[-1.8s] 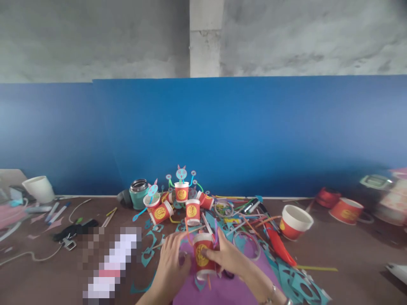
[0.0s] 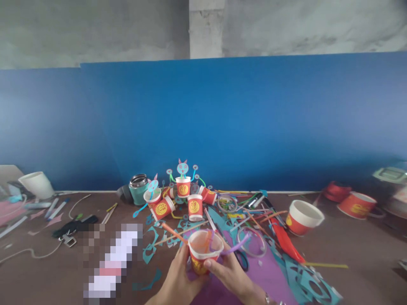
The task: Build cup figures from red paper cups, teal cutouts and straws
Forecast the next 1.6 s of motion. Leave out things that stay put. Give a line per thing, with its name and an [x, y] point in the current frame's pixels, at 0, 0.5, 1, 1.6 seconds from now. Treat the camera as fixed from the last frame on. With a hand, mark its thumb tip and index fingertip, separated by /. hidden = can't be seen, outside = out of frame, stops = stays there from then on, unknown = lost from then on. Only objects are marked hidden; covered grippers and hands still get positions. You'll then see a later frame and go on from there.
red paper cup with straws: [205, 251] [197, 245] [202, 254] [206, 261]
purple bendy straw: [236, 247] [226, 227] hidden hidden
left hand: [208, 272]/[201, 237] [196, 263]/[190, 233] [197, 264]/[201, 242] [197, 277]/[203, 243]
right hand: [209, 263]/[203, 230] [239, 226]/[240, 212] [210, 251]/[207, 251] [212, 259]/[213, 271]

